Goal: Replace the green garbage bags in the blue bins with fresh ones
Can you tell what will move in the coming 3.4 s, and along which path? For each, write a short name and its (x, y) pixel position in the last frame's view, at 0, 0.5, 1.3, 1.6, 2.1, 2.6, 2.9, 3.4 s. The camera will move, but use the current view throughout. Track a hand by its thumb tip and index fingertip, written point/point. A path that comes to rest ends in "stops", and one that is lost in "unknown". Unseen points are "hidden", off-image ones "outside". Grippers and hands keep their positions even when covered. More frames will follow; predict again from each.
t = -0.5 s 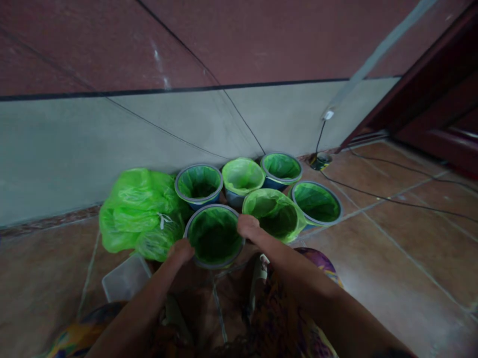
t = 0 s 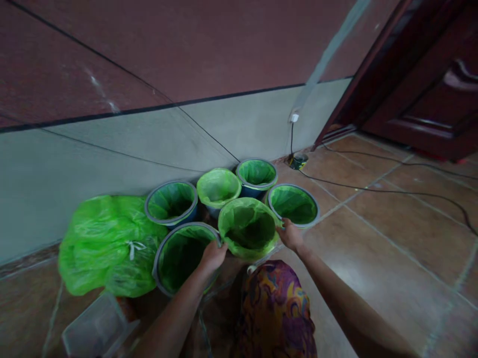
right hand: (276, 226)/(280, 219) (273, 237)/(274, 229) (273, 250)/(264, 240) (271, 246)/(264, 242) (265, 253)/(257, 250) (281, 221)/(277, 214) (280, 220)/(281, 223) (283, 220)/(283, 222)

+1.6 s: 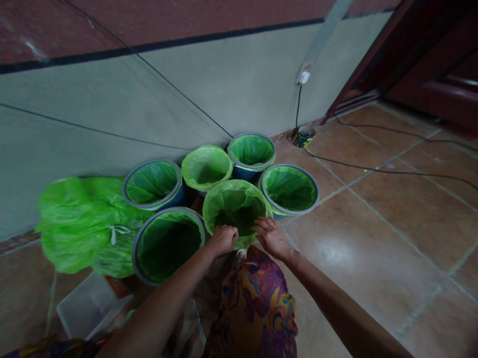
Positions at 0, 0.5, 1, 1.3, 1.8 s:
left hand: (235, 237)/(236, 241) (239, 243)/(242, 240) (237, 251)/(236, 251) stops
right hand: (258, 235)/(252, 230) (251, 243)/(242, 239) (272, 208)/(269, 200) (273, 206)/(274, 209) (275, 206)/(276, 208)

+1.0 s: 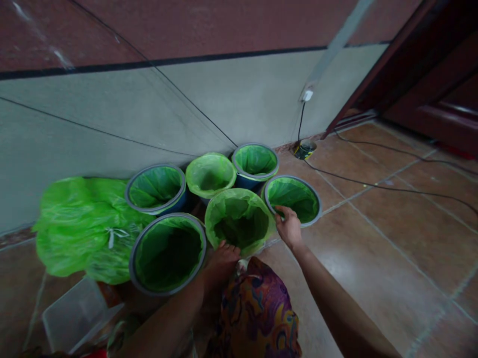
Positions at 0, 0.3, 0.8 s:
right hand: (275, 220)/(272, 211) (275, 218)/(276, 220) (278, 217)/(278, 220)

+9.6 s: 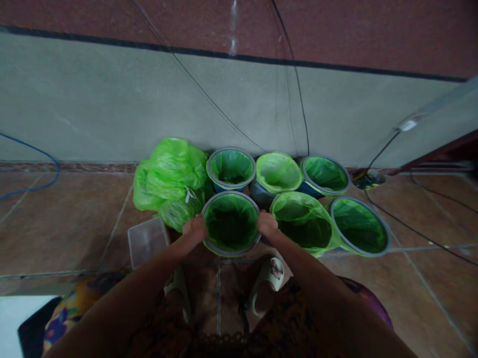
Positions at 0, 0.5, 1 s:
left hand: (203, 227)/(201, 224) (203, 220)/(201, 213) (204, 228)/(202, 227)

